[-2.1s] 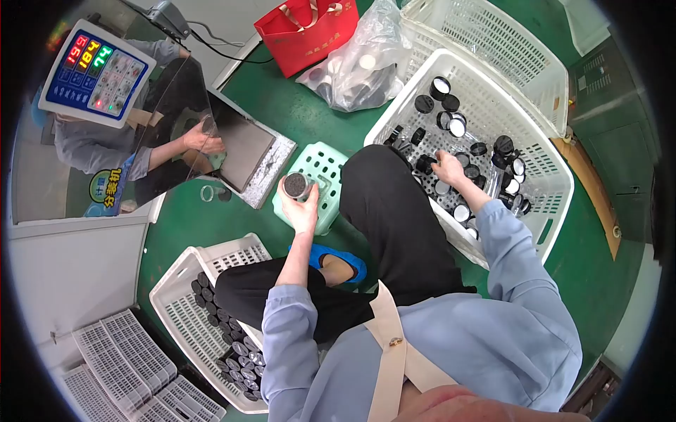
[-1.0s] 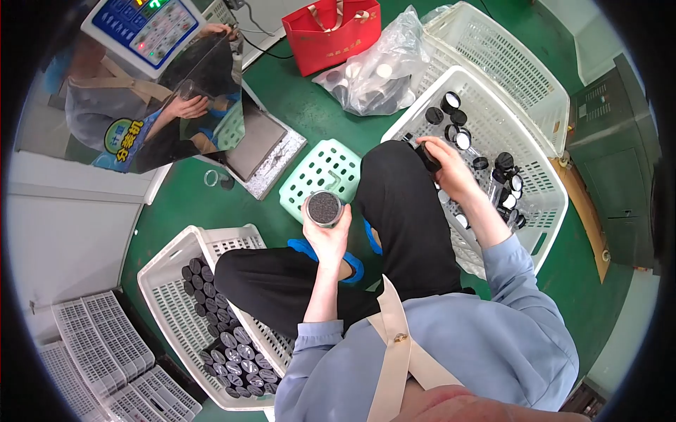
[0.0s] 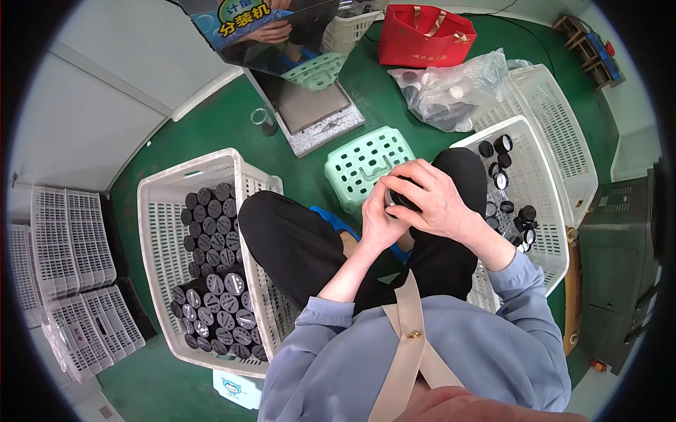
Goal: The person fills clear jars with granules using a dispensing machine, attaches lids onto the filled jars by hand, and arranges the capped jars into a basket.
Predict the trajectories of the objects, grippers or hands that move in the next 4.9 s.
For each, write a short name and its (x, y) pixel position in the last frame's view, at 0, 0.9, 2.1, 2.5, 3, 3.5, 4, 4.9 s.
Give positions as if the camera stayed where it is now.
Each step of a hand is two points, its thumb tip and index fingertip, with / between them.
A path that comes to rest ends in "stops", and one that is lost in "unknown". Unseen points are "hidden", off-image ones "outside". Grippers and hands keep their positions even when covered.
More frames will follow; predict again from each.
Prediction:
clear plastic jar: (393, 200) (403, 215) (409, 230) (402, 217) (408, 223) (412, 223) (411, 213) (407, 270)
black jar lid: (405, 194) (409, 211) (416, 225) (408, 213) (414, 218) (415, 214) (417, 203) (423, 249)
left hand: (412, 204)/(396, 178) (413, 211)/(408, 191) (422, 237)/(423, 210) (415, 222)/(412, 197) (418, 227)/(415, 200) (424, 232)/(422, 207) (422, 218)/(411, 194) (421, 281)/(431, 257)
right hand: (394, 210)/(388, 179) (396, 208)/(392, 195) (403, 231)/(398, 217) (395, 210)/(396, 197) (400, 215)/(398, 203) (400, 209)/(403, 200) (406, 196)/(408, 191) (411, 266)/(406, 247)

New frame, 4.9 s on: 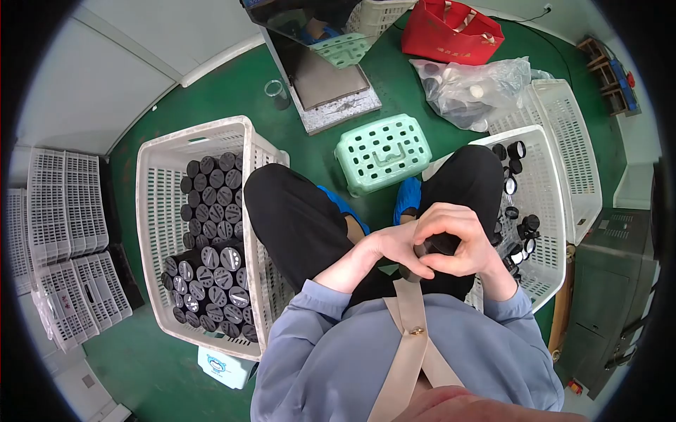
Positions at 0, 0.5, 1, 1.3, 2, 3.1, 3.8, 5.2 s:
clear plastic jar: (415, 263) (429, 249) (417, 225) (187, 220) (195, 253) hidden hidden hidden
black jar lid: (440, 244) (450, 240) (436, 208) (178, 219) (190, 248) (190, 255) stops
left hand: (428, 276)/(441, 252) (439, 267)/(441, 248) (434, 261)/(429, 201) (207, 213)/(168, 197) (199, 257)/(188, 240) (221, 205)/(219, 190) (392, 181)/(395, 171) (356, 94)/(330, 76)
right hand: (425, 259)/(423, 239) (432, 237)/(433, 232) (460, 213)/(454, 167) (480, 149)/(481, 139) (480, 147)/(480, 138) (469, 237)/(474, 232) (485, 235)/(491, 230) outside

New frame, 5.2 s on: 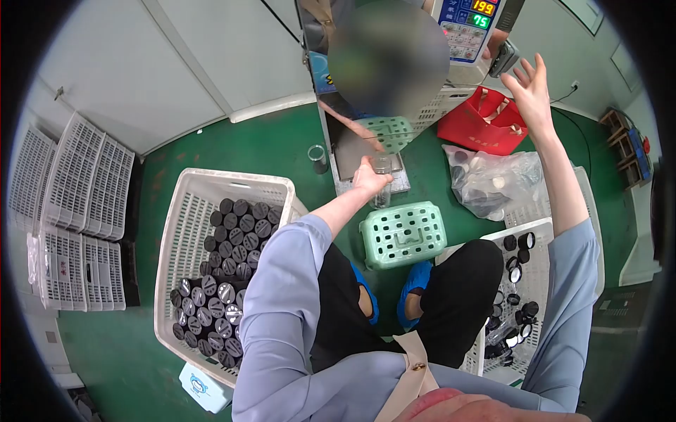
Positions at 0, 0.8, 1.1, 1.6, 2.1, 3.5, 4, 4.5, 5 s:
clear plastic jar: (382, 179) (392, 172) (392, 171) (392, 172) (389, 166) (389, 166) (388, 169) (388, 169) (418, 218)
left hand: (391, 179)/(370, 157) (401, 169)/(376, 147) (401, 169)/(376, 148) (401, 170)/(375, 148) (400, 170)/(372, 145) (399, 169)/(377, 148) (396, 172)/(372, 148) (396, 176)/(377, 155) (426, 227)/(421, 202)
right hand: (506, 73)/(535, 56) (501, 56)/(503, 33) (502, 55)/(506, 37) (475, 115)/(492, 89) (396, 182)/(388, 156) (417, 177)/(414, 160) (419, 182)/(414, 173) (426, 183)/(421, 172) (529, 261)/(526, 271)

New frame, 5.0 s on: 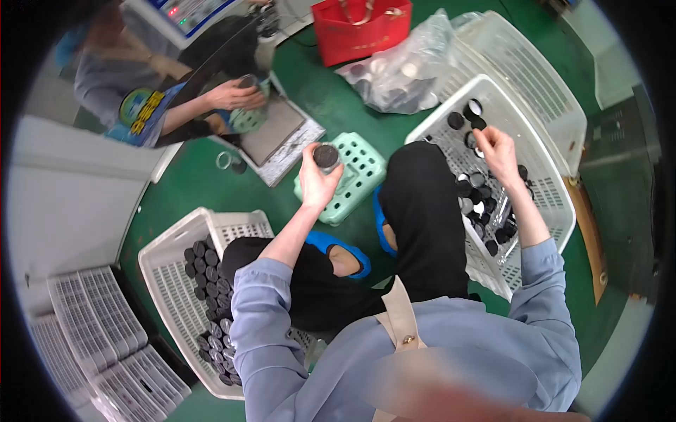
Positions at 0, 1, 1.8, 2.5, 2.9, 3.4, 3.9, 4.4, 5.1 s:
clear plastic jar: (326, 161) (334, 183) (337, 203) (344, 205) (358, 212) (362, 223) (374, 237) (375, 246) (372, 243)
black jar lid: hidden hidden (462, 158) (443, 174) (371, 211) (359, 222) (372, 242) (373, 251) (365, 253)
left hand: (340, 165)/(318, 145) (355, 181)/(337, 174) (361, 202)/(340, 193) (365, 209)/(340, 195) (376, 221)/(347, 195) (385, 230)/(356, 198) (392, 246)/(376, 212) (393, 244)/(376, 223) (393, 246)/(376, 219)
right hand: (476, 132)/(481, 144) (414, 171)/(415, 162) (471, 156)/(467, 153) (436, 185)/(452, 145) (379, 231)/(364, 187) (364, 239)/(345, 202) (363, 251)/(347, 233) (356, 252)/(353, 243) (354, 254)/(343, 241)

